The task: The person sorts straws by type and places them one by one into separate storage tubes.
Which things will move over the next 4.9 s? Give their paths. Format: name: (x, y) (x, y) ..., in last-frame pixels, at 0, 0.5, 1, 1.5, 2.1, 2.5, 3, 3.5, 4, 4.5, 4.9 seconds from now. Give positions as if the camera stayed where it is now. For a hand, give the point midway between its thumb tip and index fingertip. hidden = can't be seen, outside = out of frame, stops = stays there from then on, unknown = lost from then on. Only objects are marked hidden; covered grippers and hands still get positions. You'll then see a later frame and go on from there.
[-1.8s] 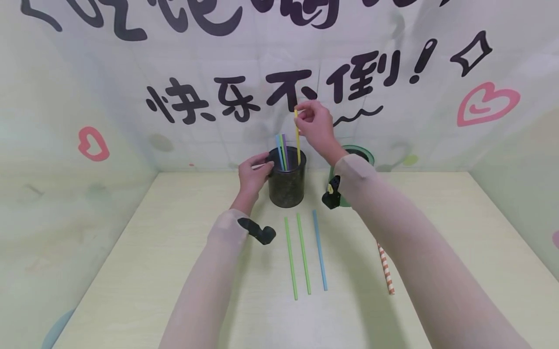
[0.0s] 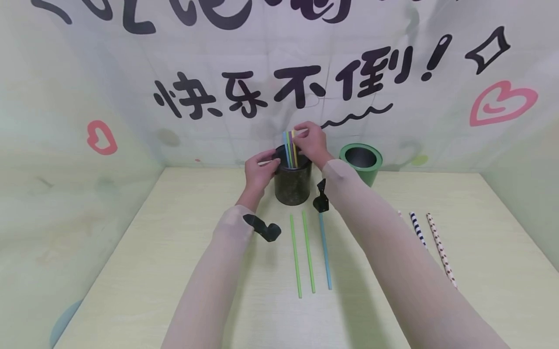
blue plastic straw: (325, 249) (325, 249) (325, 249) (325, 249) (326, 249) (325, 249) (330, 249) (331, 238) (325, 214) (319, 177) (316, 137)
right hand: (287, 134) (293, 142) (305, 164) (312, 202) (312, 212) (311, 214) (314, 214) (314, 202) (313, 173) (307, 134) (312, 98)

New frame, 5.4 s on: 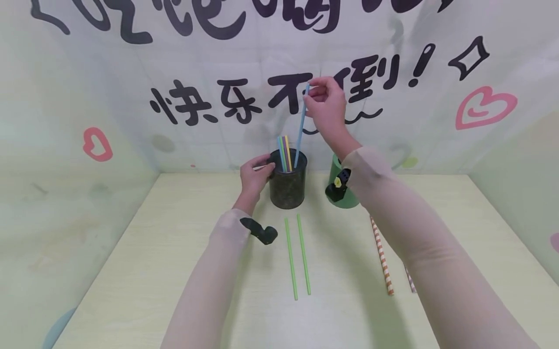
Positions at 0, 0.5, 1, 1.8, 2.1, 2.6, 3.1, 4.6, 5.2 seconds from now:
blue plastic straw: (302, 125) (304, 136) (300, 147) (292, 154) stops
right hand: (298, 91) (298, 109) (290, 127) (284, 141) (284, 140) (282, 141) (284, 149) (291, 217) (290, 218)

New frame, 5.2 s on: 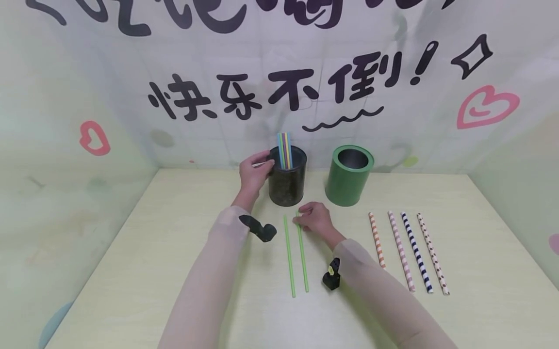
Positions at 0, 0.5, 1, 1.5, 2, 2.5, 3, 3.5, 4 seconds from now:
green plastic straw: (303, 252) (306, 252) (306, 252) (310, 246) (309, 220) (306, 182) (304, 146) (299, 118) (298, 134)
right hand: (289, 216) (290, 217) (292, 216) (294, 210) (297, 181) (294, 143) (295, 106) (292, 81) (290, 105)

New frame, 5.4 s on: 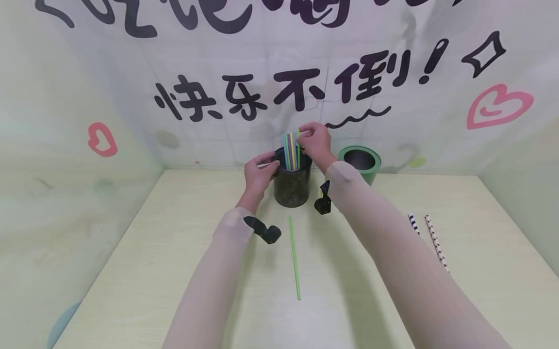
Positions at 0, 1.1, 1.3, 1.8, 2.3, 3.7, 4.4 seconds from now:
right hand: (290, 135) (293, 142) (291, 148) (293, 181) (288, 209) (283, 218) (286, 218)

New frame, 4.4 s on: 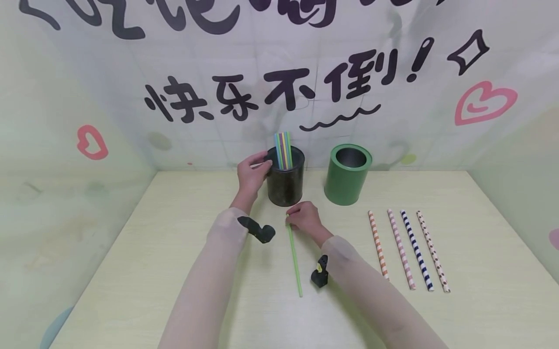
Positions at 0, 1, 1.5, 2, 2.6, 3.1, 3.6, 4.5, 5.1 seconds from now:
green plastic straw: (294, 254) (304, 226) (304, 190) (304, 141) (298, 116) (295, 132) (296, 145) (291, 150) (291, 151)
right hand: (279, 218) (296, 183) (297, 146) (298, 100) (292, 76) (285, 102) (287, 127) (285, 135) (301, 132)

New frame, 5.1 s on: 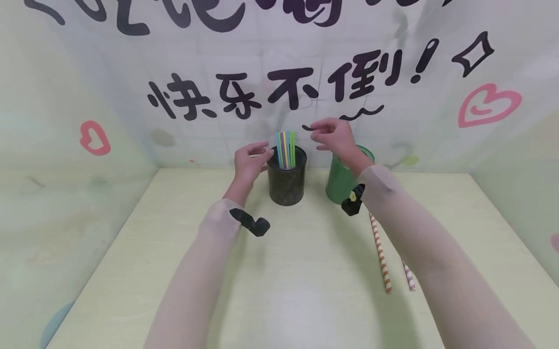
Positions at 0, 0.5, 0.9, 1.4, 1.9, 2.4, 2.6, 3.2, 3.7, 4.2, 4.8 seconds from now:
white paper straw with dark red dots: (437, 251) (437, 251) (437, 251) (437, 251) (437, 251) (437, 251) (437, 251) (434, 250) (436, 250) (437, 238) (419, 194)
left hand: (263, 147) (301, 136) (327, 144) (331, 152) stops
right hand: (304, 132) (345, 143) (381, 157) (404, 185) (421, 206) (419, 215) (417, 215) (413, 215) (414, 215) (417, 198) (405, 152)

